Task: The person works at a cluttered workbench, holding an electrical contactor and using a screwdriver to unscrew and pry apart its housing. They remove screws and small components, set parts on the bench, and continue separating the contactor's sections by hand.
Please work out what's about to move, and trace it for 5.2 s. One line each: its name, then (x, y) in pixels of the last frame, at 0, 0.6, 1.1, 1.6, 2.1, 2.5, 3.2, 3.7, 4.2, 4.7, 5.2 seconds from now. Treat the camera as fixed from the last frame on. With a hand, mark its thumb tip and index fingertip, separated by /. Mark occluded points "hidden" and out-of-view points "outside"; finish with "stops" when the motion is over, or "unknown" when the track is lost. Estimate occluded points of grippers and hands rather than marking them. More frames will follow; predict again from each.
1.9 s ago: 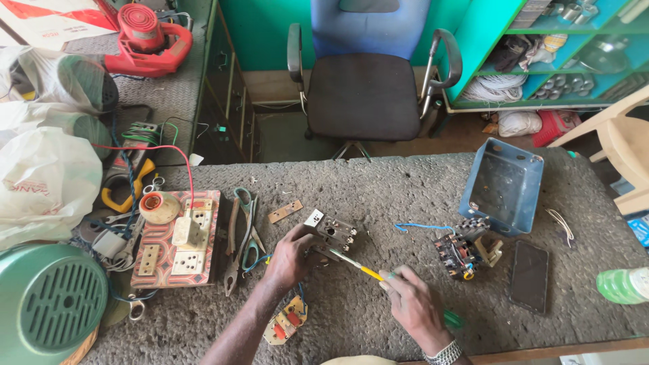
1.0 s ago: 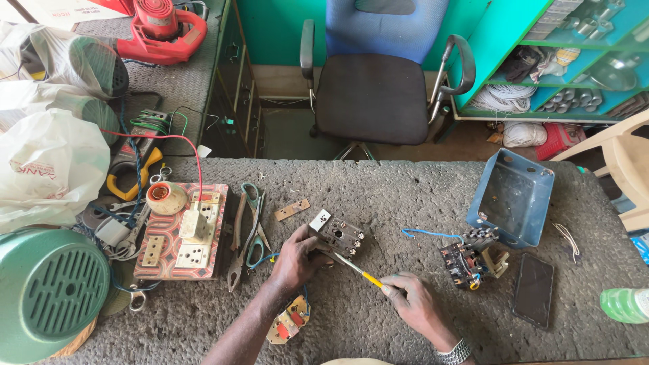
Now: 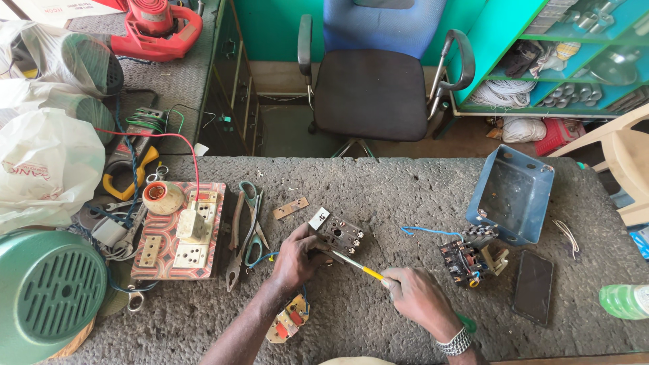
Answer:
right hand: (385, 278)/(385, 279) (379, 279)/(385, 274) (377, 272)/(383, 277) (372, 276)/(378, 273) (392, 285)/(394, 268) (396, 292)/(395, 273) (396, 291)/(394, 272) (398, 290)/(395, 272) (397, 289)/(395, 270) (399, 286)/(396, 269) (402, 284)/(397, 265)

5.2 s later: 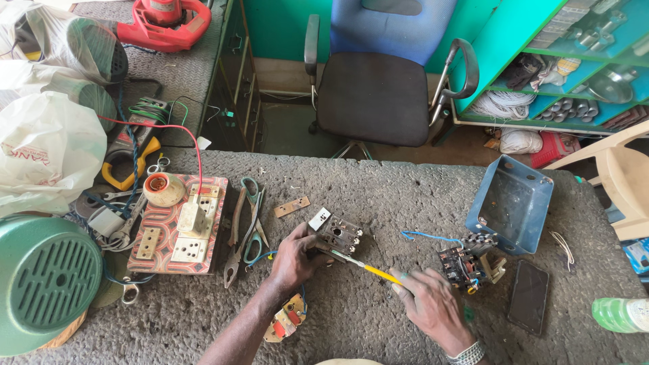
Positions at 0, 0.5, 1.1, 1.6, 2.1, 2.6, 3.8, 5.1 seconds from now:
yellow-shaft screwdriver with green handle: (396, 281) (397, 280) (399, 290) (392, 292) stops
right hand: (397, 289)/(393, 269) (405, 286)/(401, 273) (400, 294)/(396, 277) (394, 297)/(388, 279) (393, 296)/(389, 277) (396, 300)/(381, 277) (390, 296)/(385, 280) (390, 296)/(382, 276)

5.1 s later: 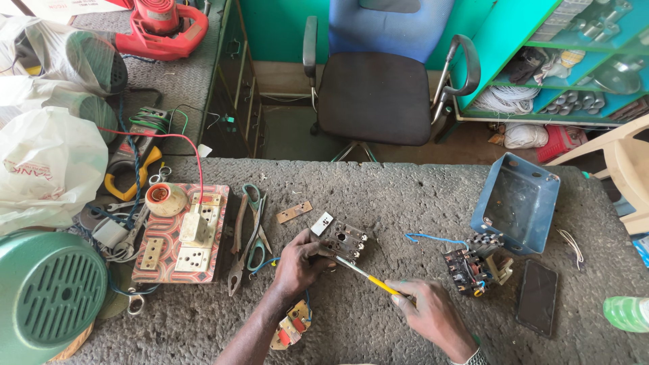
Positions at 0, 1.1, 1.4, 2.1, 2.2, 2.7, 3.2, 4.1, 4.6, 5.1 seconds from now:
right hand: (396, 299)/(387, 278) (403, 296)/(391, 282) (426, 314)/(428, 301) (433, 323)/(420, 306) (434, 323)/(420, 305) (434, 325)/(421, 308) (434, 324)/(420, 307) (434, 325)/(421, 306) (430, 324)/(416, 306) (435, 319)/(428, 304)

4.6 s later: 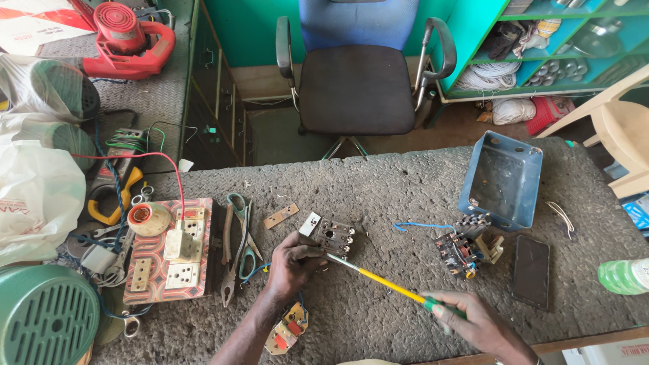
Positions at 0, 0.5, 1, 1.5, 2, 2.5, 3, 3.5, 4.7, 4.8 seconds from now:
yellow-shaft screwdriver with green handle: (398, 289) (399, 286) (398, 284) (398, 280) (400, 281) (404, 275) (404, 280) stops
right hand: (432, 309)/(418, 293) (437, 304)/(429, 290) (435, 306)/(425, 280) (431, 299)/(427, 279) (436, 294)/(434, 294) (441, 290)/(432, 276) (438, 295)/(434, 271) (444, 300)/(435, 288) (439, 302)/(429, 287) (439, 299)/(433, 287)

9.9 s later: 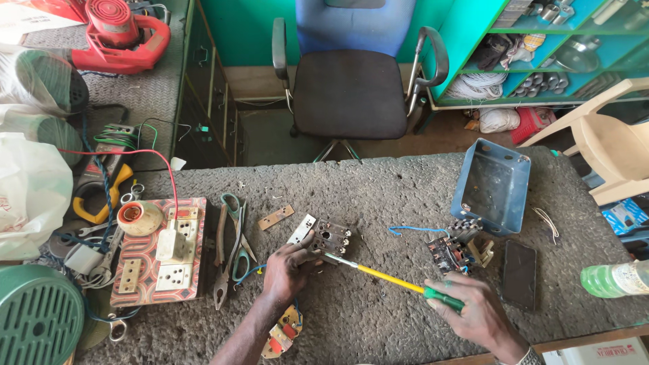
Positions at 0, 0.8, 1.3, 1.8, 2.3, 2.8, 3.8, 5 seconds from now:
right hand: (431, 302)/(427, 280) (432, 299)/(423, 278) (430, 304)/(426, 265) (438, 294)/(422, 284) (437, 301)/(420, 287) (435, 306)/(418, 285) (351, 278)/(356, 269) (330, 263)/(332, 253)

